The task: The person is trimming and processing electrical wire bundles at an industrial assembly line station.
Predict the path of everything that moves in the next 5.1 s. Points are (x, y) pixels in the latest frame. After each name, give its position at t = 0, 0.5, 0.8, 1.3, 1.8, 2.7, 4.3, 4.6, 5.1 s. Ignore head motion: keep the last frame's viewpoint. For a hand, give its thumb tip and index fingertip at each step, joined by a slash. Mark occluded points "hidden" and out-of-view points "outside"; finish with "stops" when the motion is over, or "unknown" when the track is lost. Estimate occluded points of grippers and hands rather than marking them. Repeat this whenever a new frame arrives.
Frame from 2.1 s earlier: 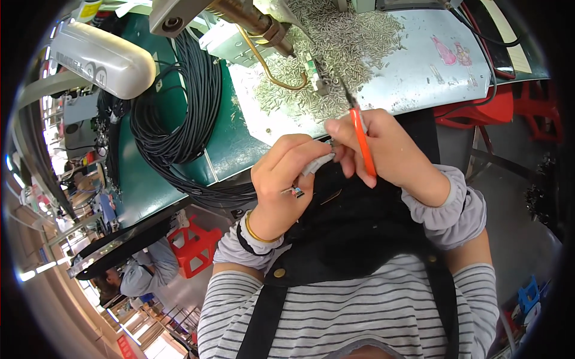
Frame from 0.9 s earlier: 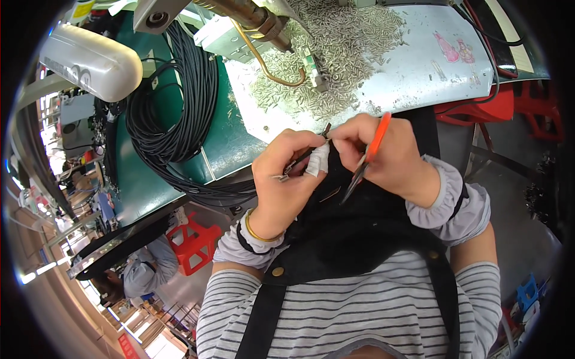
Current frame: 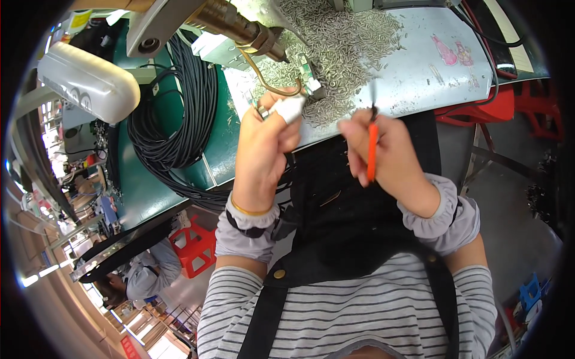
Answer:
orange-handled scissors: (373, 135) (332, 63) (331, 63) (371, 97) (372, 134) (373, 155) (336, 60) (335, 61) (376, 93)
black cable with metal connector: (304, 95) (303, 79) (305, 80) (323, 96) (335, 145) (330, 145) (304, 78) (303, 79) (328, 95)
left hand: (299, 106)/(300, 95) (287, 81)/(286, 82) (285, 83)/(283, 83) (294, 113)/(297, 106) (325, 167)/(328, 148) (319, 156)/(316, 143) (288, 84)/(289, 76) (288, 85)/(289, 77) (254, 104)/(265, 90)
right hand: (336, 133)/(350, 148) (315, 71)/(320, 77) (315, 72)/(318, 78) (332, 101)/(336, 98) (348, 139)/(347, 132) (341, 143)/(341, 133) (313, 69)/(317, 74) (313, 71)/(318, 74) (343, 89)/(347, 88)

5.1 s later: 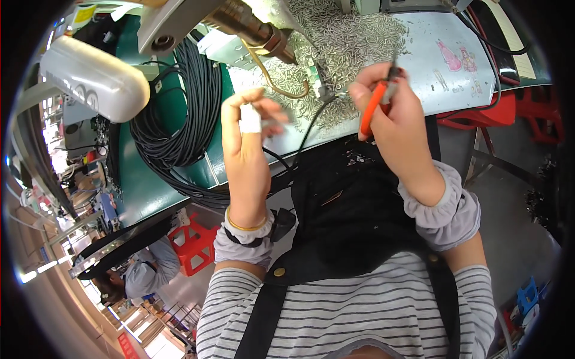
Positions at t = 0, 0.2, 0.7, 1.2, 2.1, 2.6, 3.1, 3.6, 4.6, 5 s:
orange-handled scissors: (379, 97) (339, 155) (371, 154) (351, 179) (359, 165) (374, 127) (339, 65) (345, 68) (374, 177) (371, 176)
black cable with metal connector: (332, 98) (296, 164) (327, 149) (318, 152) (329, 144) (304, 89) (307, 82) (310, 81) hidden hidden
coiled bundle of black cables: (178, 127) (178, 127) (178, 127) (178, 127) (178, 127) (178, 127) (178, 127) (178, 127) (183, 114) (178, 118)
left hand: (258, 105)/(269, 91) (267, 129)/(304, 124) (320, 160)/(317, 149) (316, 164)/(315, 149) (319, 157)/(317, 142) (298, 103)/(300, 93) (288, 87)/(291, 87) (294, 88)/(298, 86) (192, 158)/(184, 156) (181, 159)/(153, 167)
right hand: (347, 92)/(351, 92) (330, 143)/(334, 133) (339, 147)/(339, 147) (334, 157)/(331, 147) (340, 167)/(353, 160) (341, 126)/(349, 137) (318, 72)/(322, 78) (324, 74)/(330, 81) (349, 172)/(356, 178) (346, 172)/(355, 178)

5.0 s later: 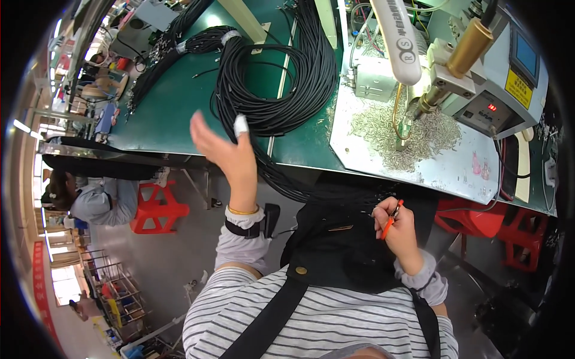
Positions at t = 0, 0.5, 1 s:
orange-handled scissors: (391, 220) (380, 218) (346, 201)
left hand: (248, 120)/(219, 107) (324, 87)/(311, 60) (312, 44)/(317, 51)
right hand: (375, 209)/(377, 217) (361, 215)/(371, 218) (328, 199)/(334, 197)

